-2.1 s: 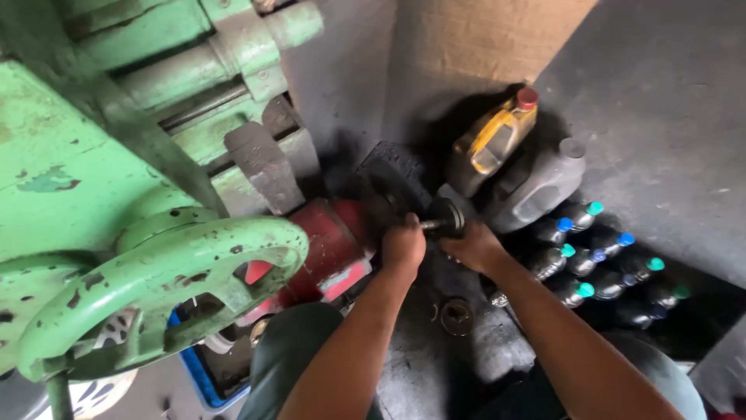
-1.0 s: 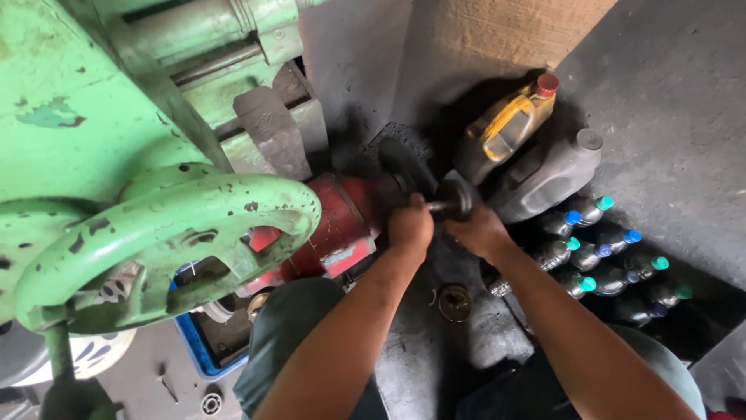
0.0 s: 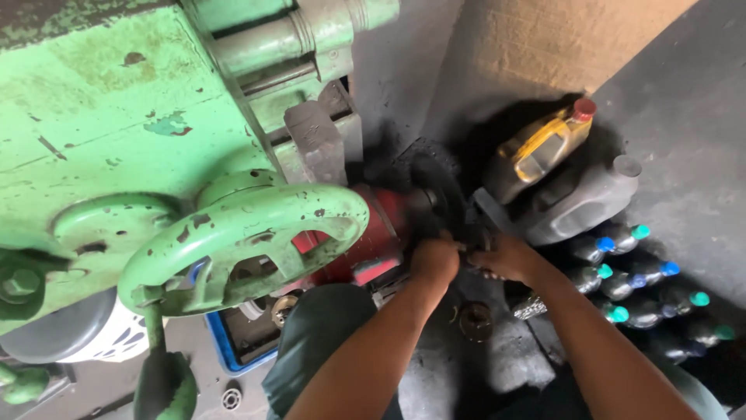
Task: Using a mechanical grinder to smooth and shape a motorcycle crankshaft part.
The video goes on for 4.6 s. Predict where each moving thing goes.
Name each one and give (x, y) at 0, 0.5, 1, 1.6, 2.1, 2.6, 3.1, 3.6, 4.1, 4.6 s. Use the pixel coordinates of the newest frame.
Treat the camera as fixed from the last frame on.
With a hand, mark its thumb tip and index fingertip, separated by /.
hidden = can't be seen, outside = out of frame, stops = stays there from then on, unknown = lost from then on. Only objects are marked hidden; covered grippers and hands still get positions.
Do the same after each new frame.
metal crankshaft half (disc with shaft): (469, 246) (473, 229) (479, 240) (459, 237) (467, 221) (483, 203) (470, 229) (476, 225) (467, 247) (469, 234)
left hand: (451, 240)/(446, 246) (442, 229)/(441, 233) (470, 244)/(460, 259) (431, 234)/(427, 231) (437, 225)/(433, 222) (466, 208)/(469, 224) (436, 229)/(433, 234) (455, 229)/(452, 234) (443, 248)/(438, 251) (436, 225)/(439, 240)
right hand: (472, 259)/(476, 261) (466, 249)/(472, 251) (489, 258)/(493, 253) (453, 247)/(457, 249) (458, 238)/(463, 238) (482, 225)/(490, 214) (461, 245)/(475, 246) (472, 249)/(474, 243) (465, 263)/(466, 255) (466, 252)/(474, 250)

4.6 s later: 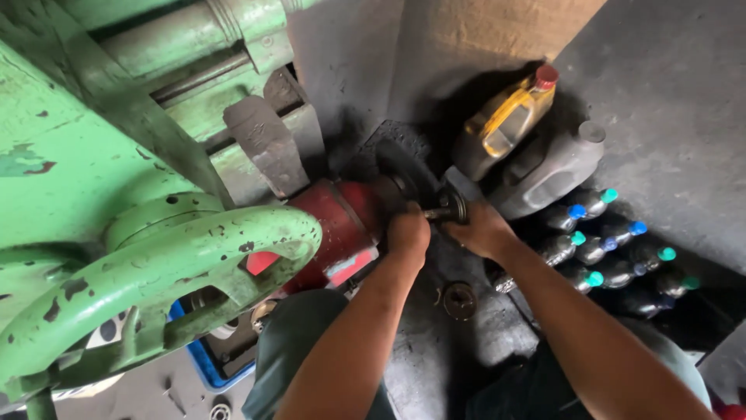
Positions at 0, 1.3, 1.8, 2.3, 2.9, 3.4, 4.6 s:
metal crankshaft half (disc with shaft): (449, 210) (441, 227) (457, 185) (452, 199) (447, 220) (443, 212) (432, 219)
left hand: (414, 203)/(418, 218) (419, 224)/(415, 224) (422, 182)/(426, 197) (425, 209)/(420, 211) (419, 219)/(419, 241) (409, 212)/(412, 228) (422, 237)/(410, 235)
right hand: (446, 229)/(455, 226) (440, 232)/(449, 236) (451, 204)/(458, 197) (450, 226)/(453, 223) (449, 242)/(445, 231) (438, 233)/(443, 234) (435, 223)/(444, 223)

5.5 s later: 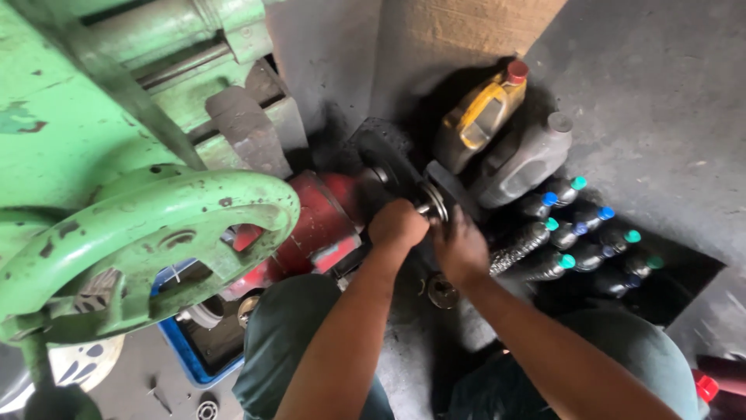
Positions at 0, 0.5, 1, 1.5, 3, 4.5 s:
metal crankshaft half (disc with shaft): (432, 204) (430, 198) (431, 198) (430, 197) (441, 324) (409, 321)
metal crankshaft half (disc with shaft): (442, 291) (442, 291) (442, 291) (442, 291) (442, 291) (478, 170)
left hand: (427, 219)/(412, 219) (425, 217)/(411, 217) (427, 212)/(410, 215) (422, 213)/(408, 210) (443, 318)/(439, 312) (464, 211)/(467, 197)
right hand: (434, 224)/(459, 204) (435, 216)/(449, 222) (435, 217)/(449, 201) (431, 220)/(456, 199) (462, 160)/(468, 156) (553, 162)/(476, 170)

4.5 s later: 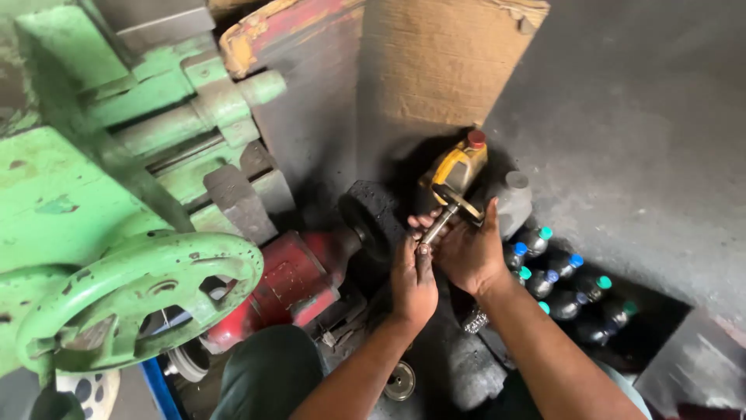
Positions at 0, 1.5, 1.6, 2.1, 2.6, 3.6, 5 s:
metal crankshaft half (disc with shaft): (450, 210) (449, 239) (448, 237) (452, 239) (453, 236) (444, 226) (448, 227)
right hand: (498, 203)/(436, 210) (445, 207)/(435, 225) (442, 207)/(433, 224) (449, 211)/(450, 233) (444, 198)/(441, 213) (437, 200)/(428, 218) (445, 199)/(428, 211)

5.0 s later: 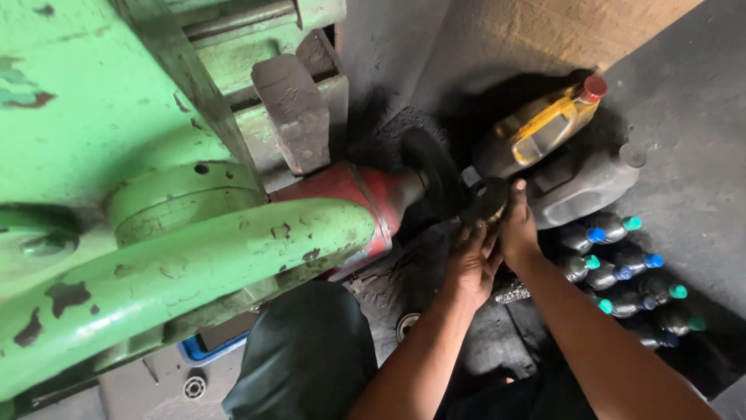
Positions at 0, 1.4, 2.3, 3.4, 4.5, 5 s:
right hand: (526, 181)/(491, 188) (512, 180)/(482, 191) (512, 174)/(485, 188) (508, 179)/(485, 192) (524, 175)/(493, 185) (542, 174)/(514, 185)

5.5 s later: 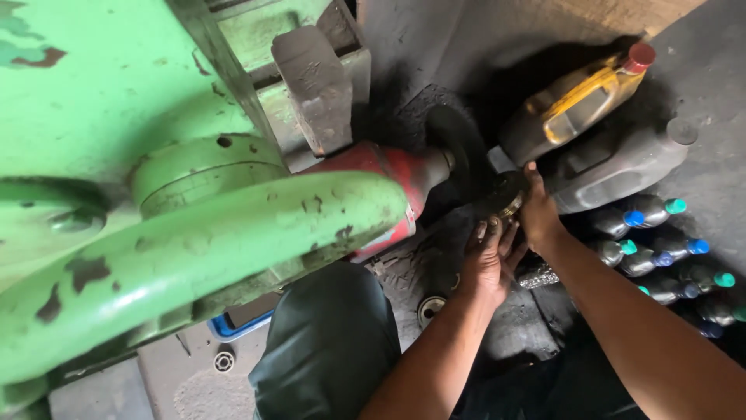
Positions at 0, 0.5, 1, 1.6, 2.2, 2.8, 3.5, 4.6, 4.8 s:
metal crankshaft half (disc with shaft): (501, 197) (675, 225) (591, 240) (497, 232) (498, 237) (488, 234) (483, 229) (491, 229) (488, 235)
left hand: (496, 219)/(496, 210) (679, 333)/(654, 245) (574, 297)/(570, 252) (466, 229)/(459, 229) (463, 234)/(457, 235) (460, 237)/(448, 237) (472, 240)/(453, 235) (458, 240)/(449, 235) (471, 244)/(453, 235)
right hand: (536, 163)/(507, 178) outside/(690, 165) (620, 288)/(656, 211) (495, 265)/(513, 257) (505, 260)/(528, 255) (484, 254)/(509, 250) (488, 258)/(509, 245) (497, 230)/(513, 236) (487, 258)/(511, 245)

